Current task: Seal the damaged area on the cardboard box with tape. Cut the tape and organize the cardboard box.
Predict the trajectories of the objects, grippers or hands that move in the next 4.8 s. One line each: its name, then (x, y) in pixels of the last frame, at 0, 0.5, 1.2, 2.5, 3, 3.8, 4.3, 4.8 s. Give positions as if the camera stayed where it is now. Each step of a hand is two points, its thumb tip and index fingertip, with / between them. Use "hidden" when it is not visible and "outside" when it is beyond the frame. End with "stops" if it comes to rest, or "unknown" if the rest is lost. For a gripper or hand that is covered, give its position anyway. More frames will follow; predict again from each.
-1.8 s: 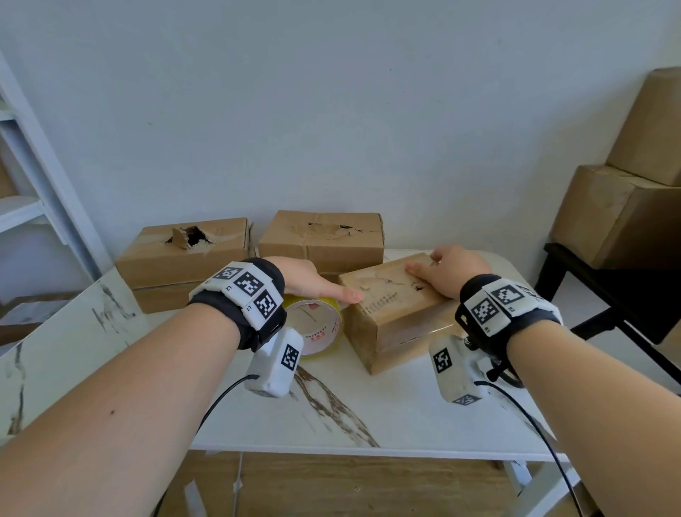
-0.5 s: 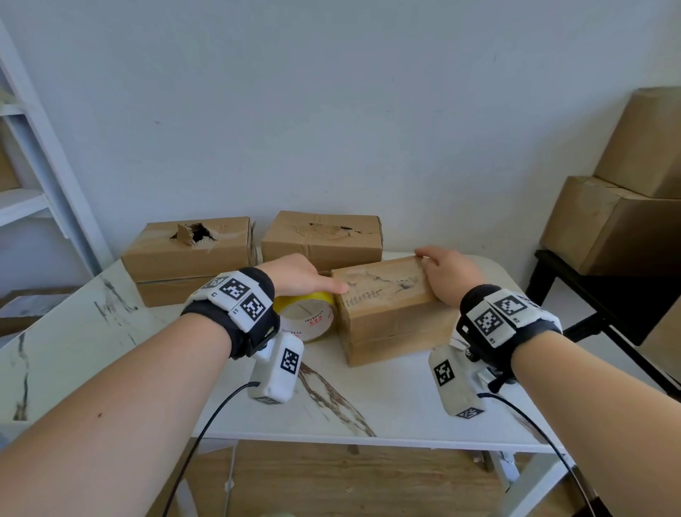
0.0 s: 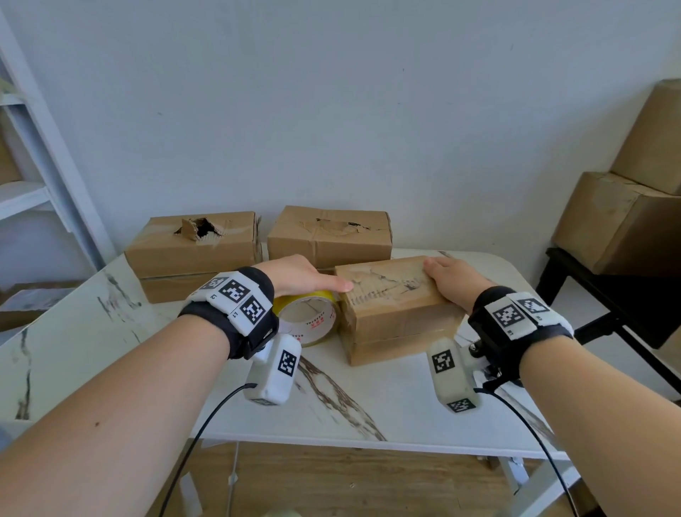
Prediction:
small taped cardboard box: (398, 309) (397, 308) (384, 317) (375, 302) (396, 313) (426, 304) (382, 280) (381, 278)
yellow tape roll: (308, 317) (306, 316) (300, 315) (290, 274) (306, 322) (301, 315) stops
left hand: (355, 284)/(316, 291) (355, 283)/(314, 280) (322, 279)/(311, 284) (330, 249)/(311, 267) (337, 286)/(306, 294) (467, 261)/(462, 260) (516, 334)/(503, 311) (509, 327)/(510, 308)
right hand: (426, 257)/(420, 266) (439, 266)/(435, 280) (344, 340)/(329, 260) (360, 302)/(347, 253) (394, 325)/(368, 303) (519, 278)/(498, 277) (544, 341)/(540, 342) (512, 370)/(527, 348)

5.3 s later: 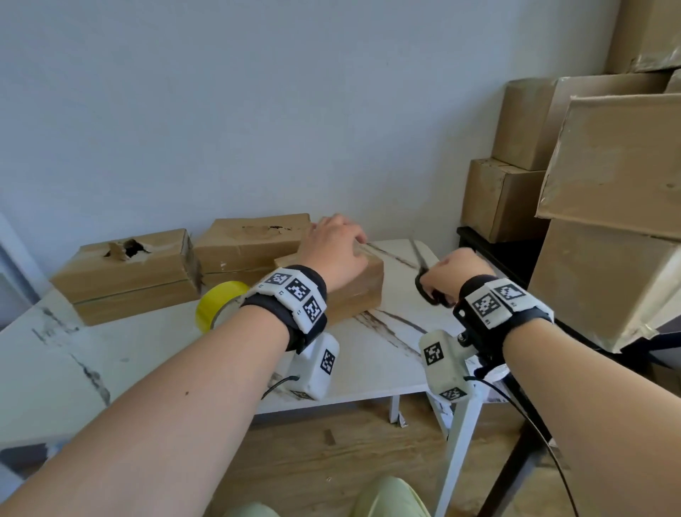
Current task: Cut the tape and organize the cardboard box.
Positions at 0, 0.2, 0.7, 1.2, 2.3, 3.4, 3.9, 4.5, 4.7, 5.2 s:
small taped cardboard box: (346, 282) (323, 291) (323, 291) (323, 291) (323, 291) (323, 291) (323, 291) (323, 291) (323, 291) (335, 287)
yellow tape roll: (225, 308) (230, 312) (242, 321) (245, 318) (248, 317) (249, 319) (246, 319) (235, 309) (223, 305) (250, 307)
black-handled scissors: (428, 279) (392, 235) (291, 257) (289, 268) (304, 285) (279, 286) (281, 287) (329, 243) (370, 253) (393, 293)
left hand: (364, 247)/(366, 236) (325, 241)/(327, 228) (263, 282)/(258, 270) (261, 283)/(257, 292) (263, 282)/(263, 288) (263, 284)/(265, 290) (257, 281)/(253, 285) (234, 276)/(241, 280) (245, 271)/(264, 271) (298, 266)/(276, 273)
right hand: (426, 284)/(433, 284) (391, 245)/(392, 234) (280, 262)/(287, 262) (283, 274)/(288, 275) (277, 284)/(309, 301) (255, 278)/(279, 297) (261, 277)/(276, 294) (309, 242)/(326, 252) (359, 244)/(372, 259) (391, 288)/(397, 295)

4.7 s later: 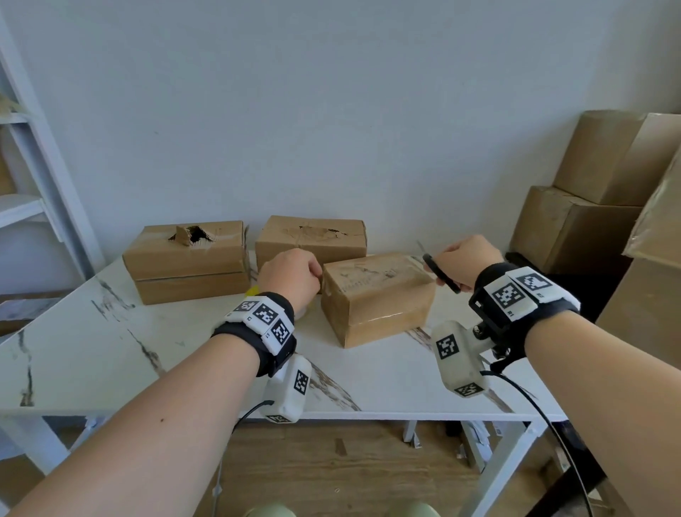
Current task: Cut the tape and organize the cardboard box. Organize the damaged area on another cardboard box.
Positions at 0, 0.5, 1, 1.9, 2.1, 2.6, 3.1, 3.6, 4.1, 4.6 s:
small taped cardboard box: (378, 298) (394, 295) (394, 296) (422, 268) (455, 247) (462, 235) (435, 238) (429, 238) stops
yellow tape roll: (277, 302) (300, 307) (312, 313) (297, 363) stops
black-handled scissors: (436, 270) (449, 313) (449, 317) (449, 324) stops
cardboard box with a narrow slit tear: (311, 243) (311, 243) (311, 243) (311, 243) (311, 243) (311, 243) (311, 243) (311, 243) (311, 250) (326, 263)
left hand: (308, 272)/(325, 274) (359, 273)/(337, 278) (372, 276)/(346, 281) (392, 279)/(364, 231) (411, 247)/(400, 221) (424, 241)/(438, 226) (406, 246)/(400, 227) (360, 207)/(366, 191) (282, 221)/(269, 207) (285, 242)/(276, 229)
right hand: (426, 259)/(436, 276) (447, 307)/(453, 315) (391, 275)/(422, 286) (452, 268)/(457, 238) (492, 250)/(492, 216) (483, 223)/(490, 220) (458, 232)/(459, 230) (437, 219)/(426, 214) (358, 237)/(362, 237) (374, 242)/(375, 252)

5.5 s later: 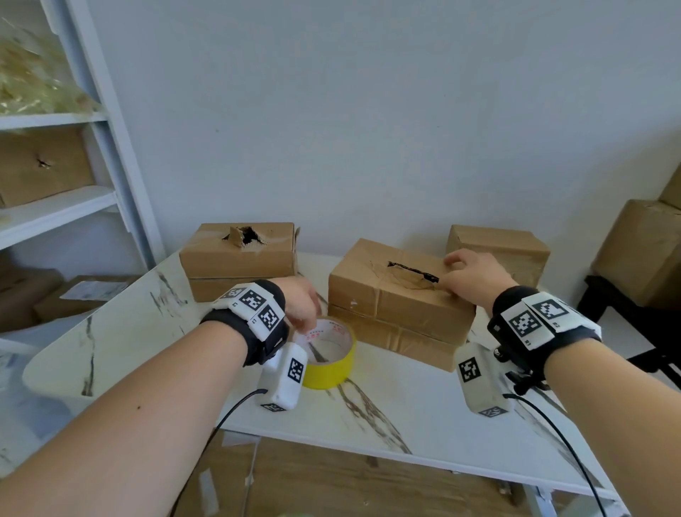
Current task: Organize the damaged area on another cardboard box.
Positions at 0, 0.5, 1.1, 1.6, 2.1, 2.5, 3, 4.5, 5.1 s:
yellow tape roll: (322, 353) (316, 371) stops
cardboard box with a narrow slit tear: (401, 303) (421, 335) (432, 340) (427, 342) (435, 344) (438, 346) (437, 346) (438, 347) (443, 346)
left hand: (302, 327)/(314, 314) (396, 262)/(408, 261) (421, 283)/(423, 304) (423, 298)/(395, 305) (420, 305)/(424, 302) (419, 313)/(426, 307) (399, 304)/(422, 305) (420, 291)/(423, 282) (420, 290)/(434, 306)
right hand: (438, 282)/(439, 260) (475, 307)/(455, 291) (443, 295)/(455, 315) (438, 302)/(450, 309) (455, 309)/(457, 300) (461, 317)/(459, 309) (458, 318)/(443, 311) (456, 303)/(468, 293) (442, 318)/(436, 314)

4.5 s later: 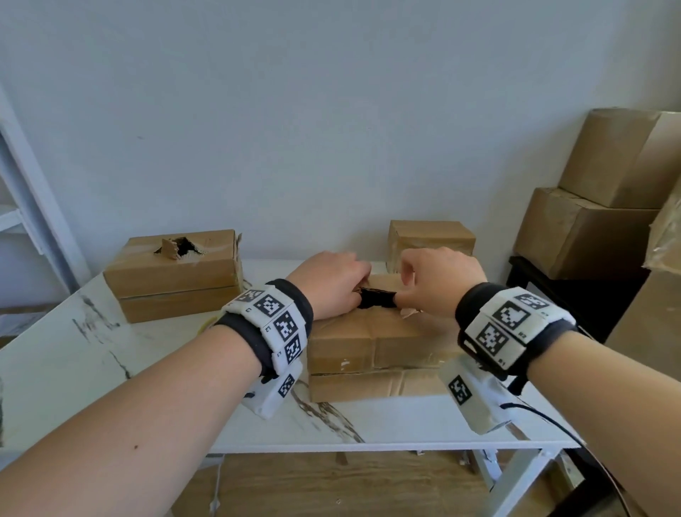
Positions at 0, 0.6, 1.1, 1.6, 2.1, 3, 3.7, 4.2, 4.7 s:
left hand: (362, 286)/(365, 277) (361, 285)/(375, 299) (375, 287)/(361, 301) (374, 286)/(353, 303) (361, 295)/(362, 292) (369, 298)/(369, 297) (368, 305)/(372, 300) (364, 297)/(367, 296) (314, 267)/(317, 271)
right hand: (395, 293)/(404, 283) (382, 309)/(379, 306) (384, 284)/(409, 309) (387, 283)/(395, 282) (401, 293)/(400, 290) (402, 302)/(398, 297) (400, 297)/(402, 297) (409, 299)/(413, 295) (381, 266)/(382, 270)

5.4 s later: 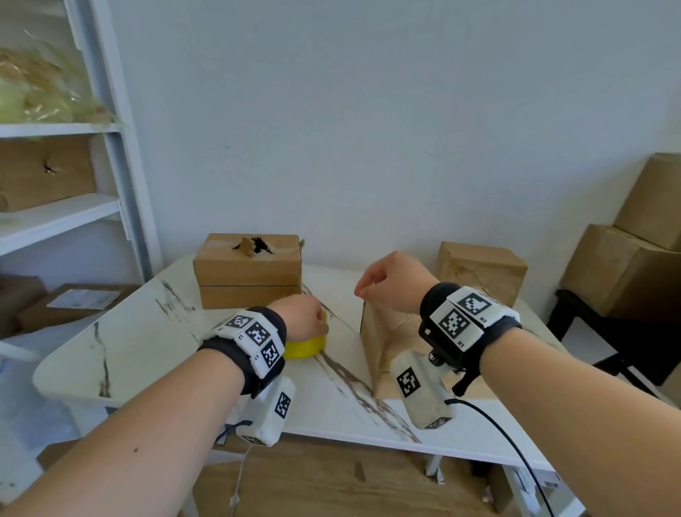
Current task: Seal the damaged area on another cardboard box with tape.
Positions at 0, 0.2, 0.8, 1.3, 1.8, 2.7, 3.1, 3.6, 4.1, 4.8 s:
yellow tape roll: (303, 340) (331, 277) (438, 222) (482, 224) (513, 223) (496, 235) (516, 228) (518, 238) (500, 226) (526, 217)
left hand: (322, 323)/(312, 331) (324, 247)/(320, 258) (404, 216)/(398, 230) (437, 223)/(431, 232) (437, 216)/(435, 232) (442, 226)/(438, 238) (442, 218)/(441, 232) (462, 240)/(455, 243) (436, 231)/(437, 220) (455, 232)/(455, 219)
right hand: (363, 288)/(355, 292) (361, 280)/(354, 256) (423, 251)/(412, 225) (437, 243)/(433, 220) (453, 261)/(451, 239) (448, 265)/(443, 233) (462, 265)/(451, 240) (466, 267)/(452, 244) (471, 228)/(450, 211) (467, 214)/(472, 213)

